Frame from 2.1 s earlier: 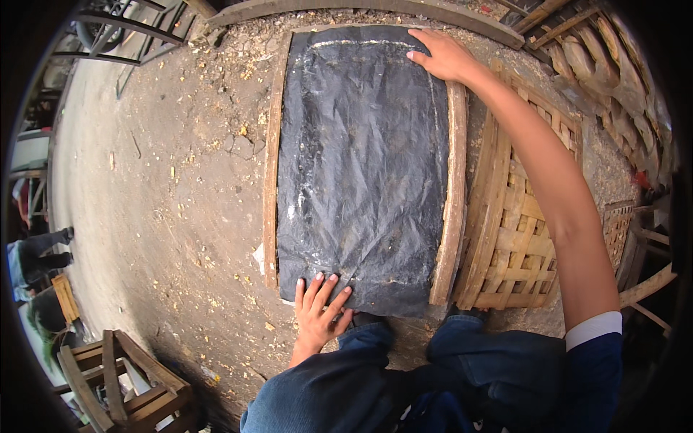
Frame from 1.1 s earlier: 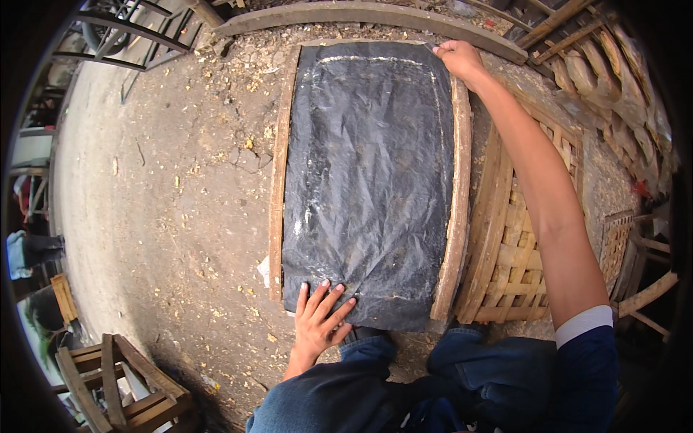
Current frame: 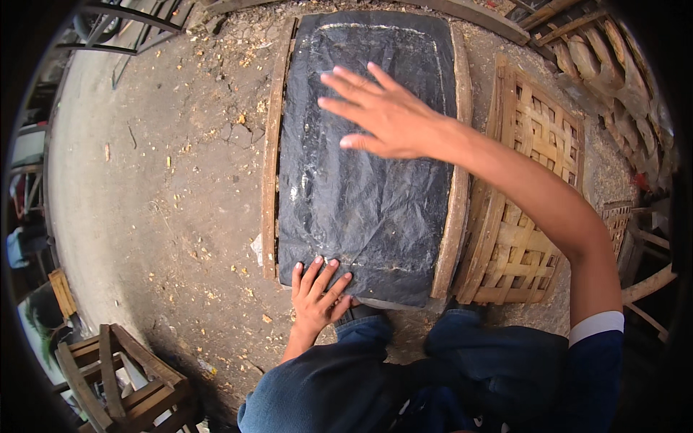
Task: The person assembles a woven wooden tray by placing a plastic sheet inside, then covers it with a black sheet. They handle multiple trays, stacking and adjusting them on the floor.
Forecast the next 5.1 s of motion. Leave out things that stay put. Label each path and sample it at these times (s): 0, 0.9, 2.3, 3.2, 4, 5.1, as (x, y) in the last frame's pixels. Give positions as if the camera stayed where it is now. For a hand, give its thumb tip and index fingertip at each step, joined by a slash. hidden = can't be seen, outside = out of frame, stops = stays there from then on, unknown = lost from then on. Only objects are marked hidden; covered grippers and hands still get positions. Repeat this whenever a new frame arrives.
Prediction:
black plastic sheet: hidden (362, 138) (374, 149) (358, 167) (366, 150) (394, 147)
right hand: (342, 138)/(322, 98) (334, 276)/(298, 258) (502, 48)/(510, 25) (375, 37)/(381, 6) (402, 86)/(391, 54) (528, 117)/(542, 104)

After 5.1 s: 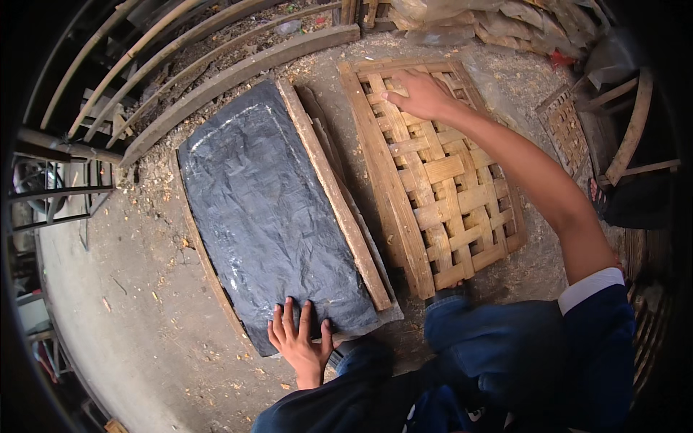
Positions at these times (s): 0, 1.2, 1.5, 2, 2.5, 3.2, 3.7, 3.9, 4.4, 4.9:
woven wooden tray: (439, 173) (558, 136) (555, 132) (542, 130) (545, 82) (347, 170) (337, 191) (329, 185) (330, 173) (323, 180)
left hand: (322, 324)/(306, 304) (283, 311)/(275, 298) (276, 308)/(270, 297) (267, 312)/(260, 298) (240, 289)/(214, 268) (256, 299)/(259, 291) (261, 315)/(263, 307) (266, 332)/(265, 315) (273, 347)/(269, 325) (273, 346)/(272, 330)
right hand: (385, 101)/(396, 78) (589, 89)/(582, 73) (595, 88)/(607, 80) (573, 101)/(584, 86) unknown

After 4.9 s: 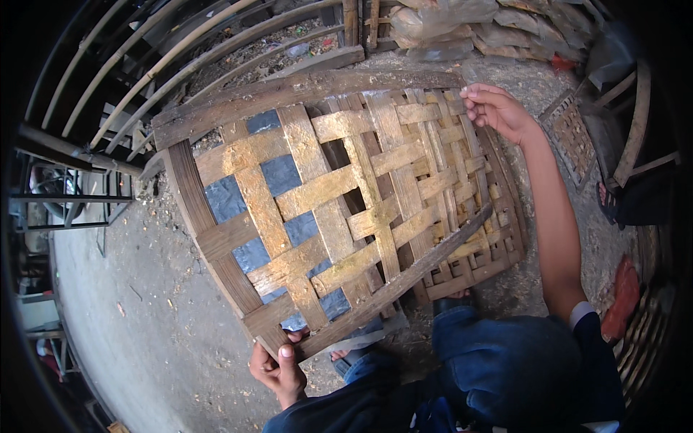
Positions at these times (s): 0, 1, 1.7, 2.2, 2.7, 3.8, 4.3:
woven wooden tray: (330, 195) (339, 187) (338, 186) (331, 179) (324, 199) (330, 206) (330, 196)
left hand: (282, 346)/(282, 333) (280, 346)/(281, 332) (276, 352)/(275, 332) (283, 360)/(284, 344) (265, 344)/(249, 304) (252, 336)/(218, 317) (258, 334)/(223, 309)
right hand: (470, 93)/(459, 88) (501, 83)/(500, 83) (476, 91)/(472, 93) (389, 87)/(406, 102) (388, 98)/(399, 115) (375, 128)/(377, 63) (482, 94)/(492, 77)

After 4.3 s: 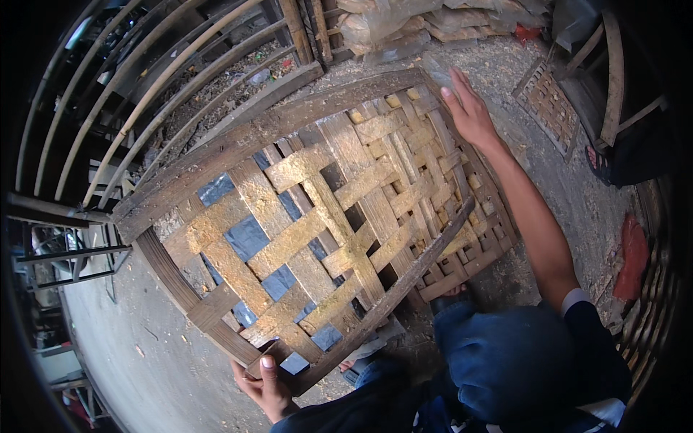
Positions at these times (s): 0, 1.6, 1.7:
woven wooden tray: (309, 222) (309, 241) (317, 242)
right hand: (443, 89)/(452, 68) (362, 219)/(347, 164) (376, 194)/(368, 150)

